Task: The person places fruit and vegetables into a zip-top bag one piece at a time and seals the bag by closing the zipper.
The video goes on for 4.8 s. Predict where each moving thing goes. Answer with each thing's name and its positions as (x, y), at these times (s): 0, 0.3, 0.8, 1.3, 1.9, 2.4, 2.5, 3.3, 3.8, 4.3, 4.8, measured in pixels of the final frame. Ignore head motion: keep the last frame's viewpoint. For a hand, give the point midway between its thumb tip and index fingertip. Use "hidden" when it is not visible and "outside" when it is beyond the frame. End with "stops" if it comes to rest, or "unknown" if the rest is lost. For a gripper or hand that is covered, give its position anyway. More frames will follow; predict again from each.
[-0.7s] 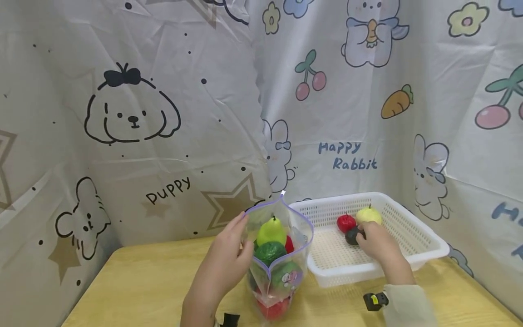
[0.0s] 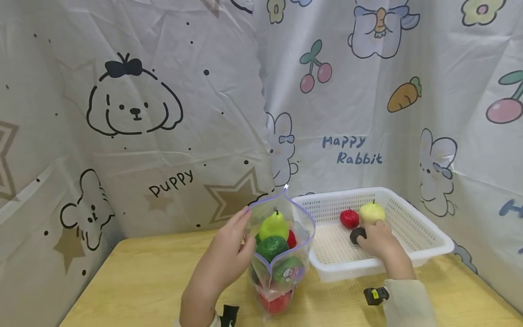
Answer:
dark avocado: (359, 236) (362, 239) (357, 241) (354, 243) (356, 245) (355, 242) (355, 240) (318, 202) (294, 228) (299, 231) (301, 232)
right hand: (350, 229) (351, 232) (347, 239) (340, 242) (341, 243) (340, 240) (340, 238) (308, 204) (284, 228) (287, 230) (289, 231)

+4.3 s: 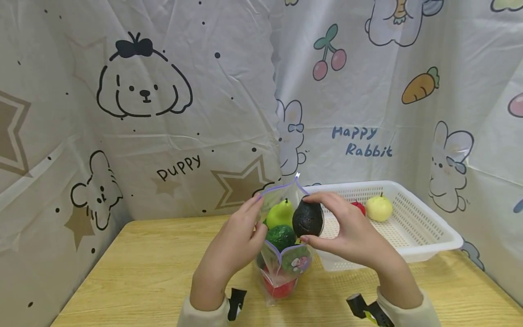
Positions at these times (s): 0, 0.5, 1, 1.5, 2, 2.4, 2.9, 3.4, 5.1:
small green cabbage: (281, 238) (281, 238) (281, 238) (281, 238) (276, 237) (267, 240) (270, 233) stops
dark avocado: (308, 220) (310, 221) (305, 234) (305, 234) (299, 231) (301, 241) (294, 228) (293, 239) (298, 234)
left hand: (257, 209) (257, 209) (257, 210) (256, 211) (259, 210) (248, 201) (253, 209) (254, 205) (248, 204)
right hand: (296, 218) (297, 220) (301, 213) (305, 213) (306, 213) (299, 203) (301, 207) (294, 206) unknown

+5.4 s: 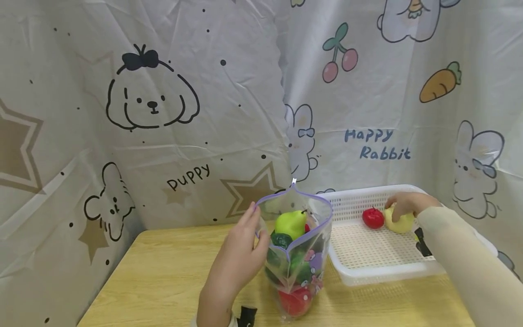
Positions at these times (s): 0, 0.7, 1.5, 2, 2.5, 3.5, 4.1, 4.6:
pale yellow round pear: (400, 219) (397, 222) (340, 165) (305, 187) (301, 201) (303, 206) (296, 239) (296, 239)
right hand: (378, 216) (375, 218) (325, 166) (291, 188) (285, 202) (286, 205) (286, 201) (292, 193)

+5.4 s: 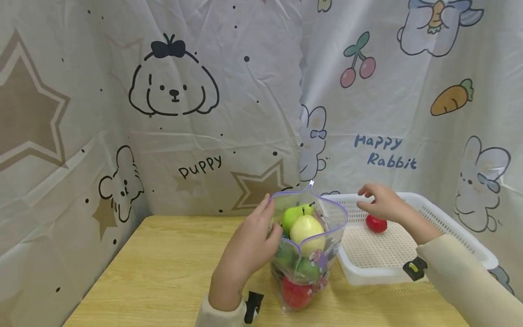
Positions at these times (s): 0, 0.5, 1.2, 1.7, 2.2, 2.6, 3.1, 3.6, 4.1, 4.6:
small red apple: (377, 223) (376, 223) (375, 238) (369, 229) (352, 189) (332, 182) (302, 204) (285, 224) (285, 224) (289, 230)
right hand: (349, 198) (359, 211) (354, 234) (351, 229) (337, 190) (320, 181) (292, 202) (289, 202) (318, 209) (300, 251)

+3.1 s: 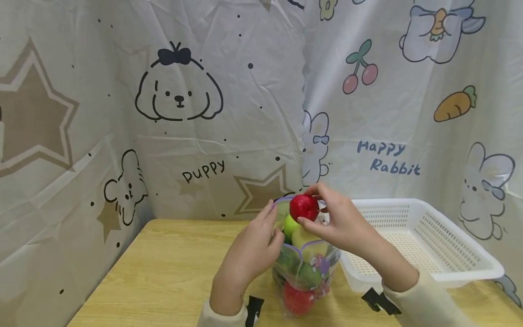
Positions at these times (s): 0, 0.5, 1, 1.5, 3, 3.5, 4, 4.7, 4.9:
clear zip-top bag with purple zipper: (305, 254) (304, 254) (306, 253) (306, 253) (300, 257) (301, 268) (299, 267) (297, 274) (296, 277)
small green cabbage: hidden hidden hidden hidden (303, 254) (316, 274) (304, 268) (307, 279) hidden
pale yellow round pear: (309, 239) (309, 239) (309, 239) (313, 234) (323, 231) (328, 244) (336, 249) (341, 258) (343, 261)
small red apple: (304, 209) (287, 228) (287, 228) (291, 234) (290, 220) (291, 238) (288, 237) (296, 246) (301, 247)
left hand: (273, 215) (274, 216) (275, 214) (272, 206) (251, 206) (255, 222) (238, 219) (243, 235) (242, 245)
right hand: (295, 206) (292, 206) (320, 214) (302, 255) (349, 223) (345, 223) (359, 221) (308, 225) (265, 245)

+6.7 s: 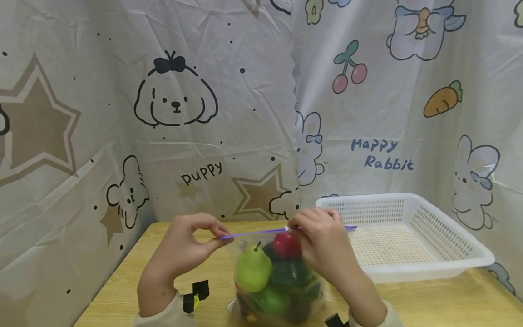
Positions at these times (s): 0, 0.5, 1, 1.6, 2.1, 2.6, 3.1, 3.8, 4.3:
clear zip-top bag with purple zipper: (279, 275) (277, 274) (278, 272) (278, 271) (282, 274) (282, 275) (278, 269) (271, 254) (272, 241)
small green cabbage: (289, 273) (287, 271) (287, 269) (287, 268) (289, 273) (287, 269) (283, 261) (272, 244) (273, 216)
pale yellow round pear: hidden (310, 247) (314, 248) (313, 248) (319, 252) (317, 251) (312, 245) (299, 229) (299, 224)
small red apple: (287, 244) (284, 242) (282, 240) (282, 240) (286, 242) (284, 239) (281, 233) (270, 220) hidden
left hand: (222, 239) (216, 238) (214, 237) (214, 234) (218, 226) (221, 220) (220, 209) (218, 203) (242, 219)
right hand: (284, 227) (298, 225) (319, 221) (334, 218) (338, 218) unknown

